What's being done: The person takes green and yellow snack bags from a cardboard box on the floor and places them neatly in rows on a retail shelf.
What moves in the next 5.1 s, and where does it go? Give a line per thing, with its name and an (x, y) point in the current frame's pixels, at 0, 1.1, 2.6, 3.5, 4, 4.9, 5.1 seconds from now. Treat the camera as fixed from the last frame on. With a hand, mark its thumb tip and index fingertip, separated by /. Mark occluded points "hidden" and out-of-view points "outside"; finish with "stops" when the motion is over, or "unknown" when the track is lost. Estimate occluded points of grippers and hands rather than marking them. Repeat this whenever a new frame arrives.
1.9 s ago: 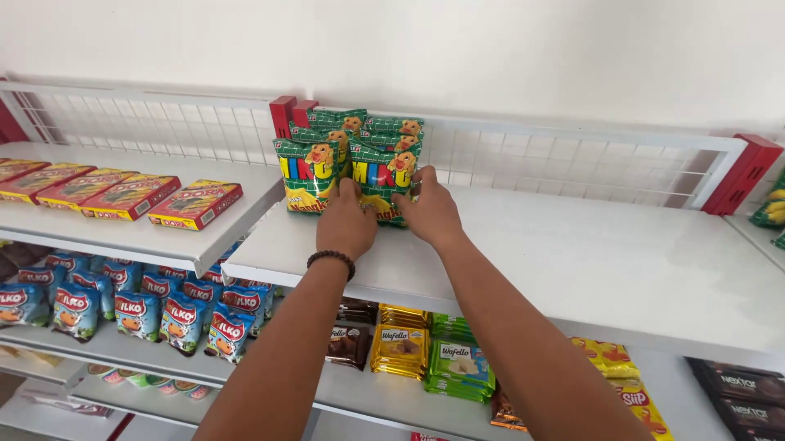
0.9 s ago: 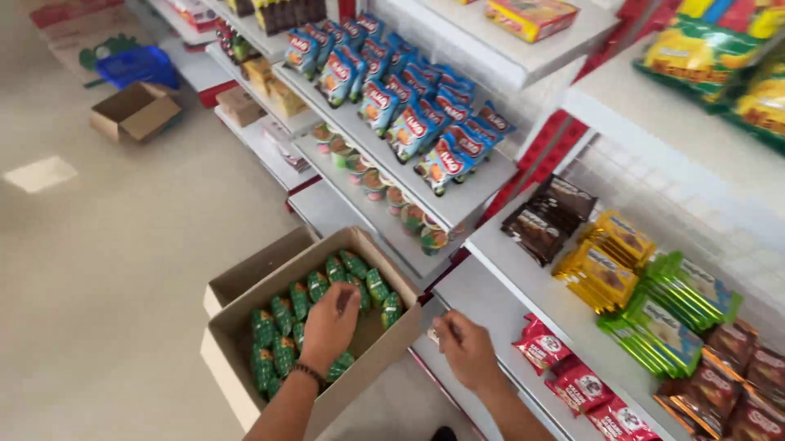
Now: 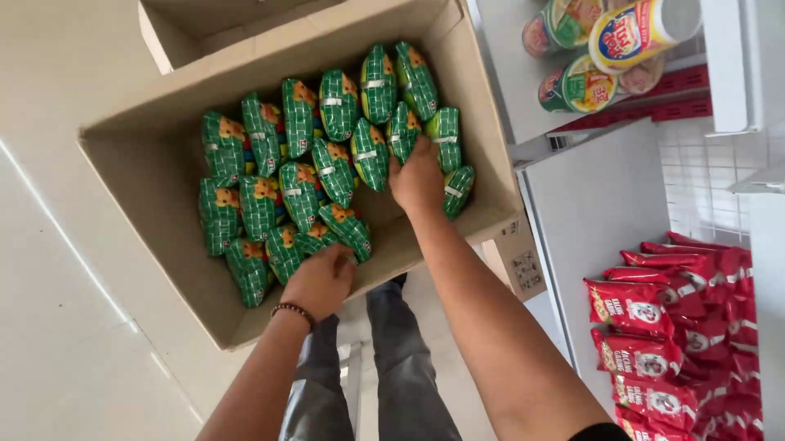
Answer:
green and yellow Miku snack bag: (402, 132) (415, 173) hidden hidden hidden hidden hidden
left hand: (355, 267)/(357, 257) (382, 183)/(349, 145) unknown
right hand: (391, 160)/(418, 140) (446, 209)/(466, 160) unknown

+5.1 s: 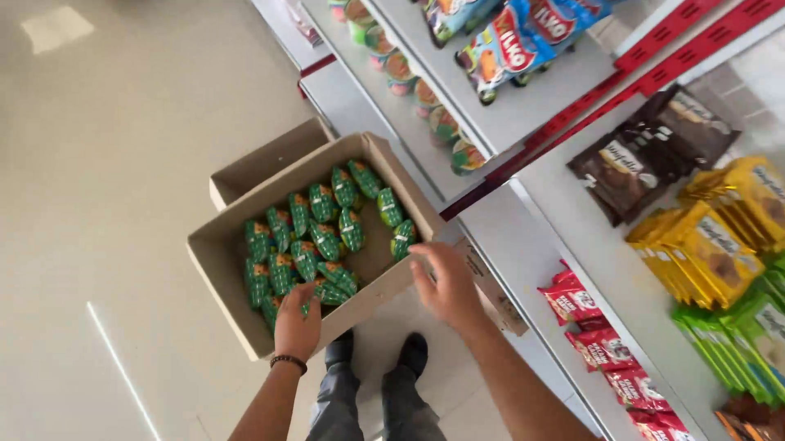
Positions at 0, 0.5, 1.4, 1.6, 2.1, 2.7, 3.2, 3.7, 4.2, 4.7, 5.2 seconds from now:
green and yellow Miku snack bag: (351, 229) (342, 221) (330, 214) (307, 217) (297, 145) (640, 92) hidden outside outside outside outside
left hand: (315, 300)/(315, 286) (320, 276)/(321, 264) (332, 239)/(312, 219) (297, 228)/(285, 215) (244, 206)/(227, 145) (567, 307)/(497, 107) unknown
right hand: (419, 263)/(414, 250) (337, 239)/(356, 218) (314, 207)/(351, 213) (324, 207)/(342, 208) (312, 199)/(344, 160) (660, 306)/outside unknown

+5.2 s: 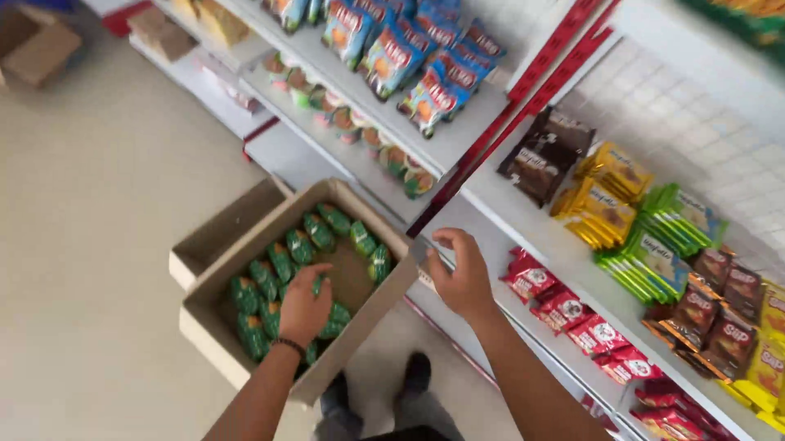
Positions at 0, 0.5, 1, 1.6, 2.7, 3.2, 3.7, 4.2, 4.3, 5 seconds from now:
green and yellow Miku snack bag: (379, 262) (379, 262) (368, 266) (334, 270) (394, 196) (595, 111) outside outside outside outside
left hand: (329, 284)/(332, 271) (322, 330)/(321, 323) (320, 318)/(318, 314) (331, 273)/(309, 262) (388, 216)/(366, 197) (628, 168)/(602, 118) outside outside outside outside
right hand: (432, 253)/(436, 238) (371, 267)/(366, 263) (369, 263)/(359, 262) (327, 254)/(336, 250) (420, 224)/(432, 193) (669, 200)/(699, 161) outside outside outside outside

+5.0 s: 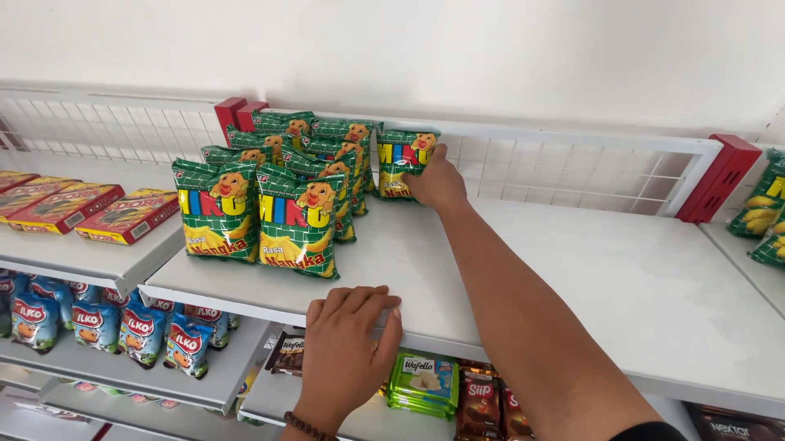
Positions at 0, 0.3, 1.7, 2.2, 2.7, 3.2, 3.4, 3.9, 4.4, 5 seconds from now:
green and yellow Miku snack bag: outside outside outside outside outside outside outside outside outside (277, 257)
left hand: (396, 315)/(400, 307) (399, 316)/(404, 308) outside outside outside outside outside outside outside (195, 367)/(202, 331)
right hand: (403, 178)/(433, 157) (406, 185)/(439, 160) outside outside outside outside outside outside outside (281, 297)/(346, 250)

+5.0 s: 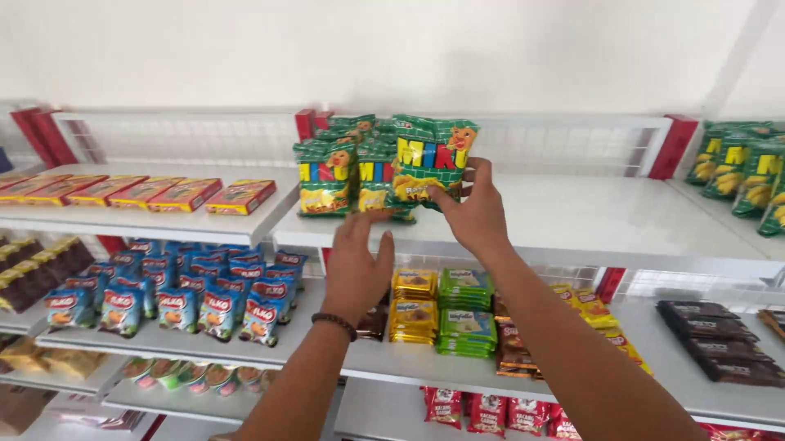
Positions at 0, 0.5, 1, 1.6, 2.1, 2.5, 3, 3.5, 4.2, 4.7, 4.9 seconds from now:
green and yellow Miku snack bag: (432, 162) (460, 170) (448, 162) (446, 159) (450, 161) (439, 149) stops
left hand: (384, 232)/(384, 213) (476, 236)/(470, 231) (472, 232)/(468, 227) (473, 232)/(468, 226) (471, 236)/(469, 225) (316, 382)/(320, 367) outside outside outside outside outside
right hand: (427, 193)/(460, 166) (465, 183)/(485, 169) (453, 172)/(472, 160) (450, 170)/(471, 159) (463, 170)/(490, 151) (421, 241)/(426, 232) outside outside outside outside outside

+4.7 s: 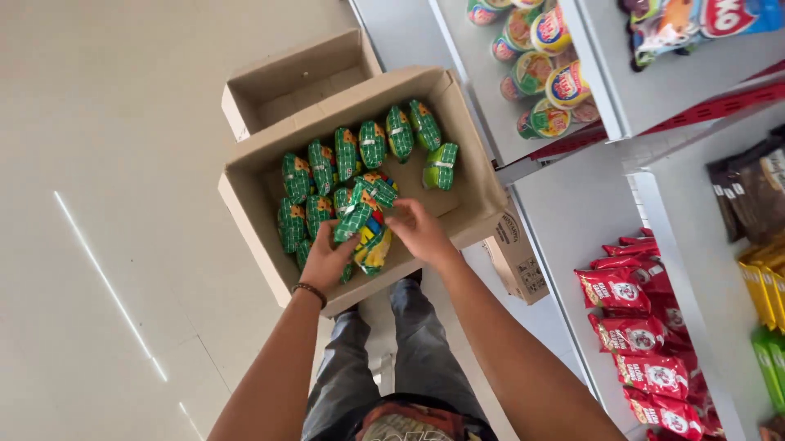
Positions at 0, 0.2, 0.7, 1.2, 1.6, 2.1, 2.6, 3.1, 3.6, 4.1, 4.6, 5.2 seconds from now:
green and yellow Miku snack bag: (365, 228) (365, 223) (478, 179) hidden hidden hidden hidden hidden hidden hidden hidden hidden
left hand: (364, 238)/(346, 226) (346, 221)/(341, 207) (493, 192)/(464, 164) unknown
right hand: (384, 220)/(393, 208) (384, 225)/(393, 203) (521, 239)/(560, 181) unknown

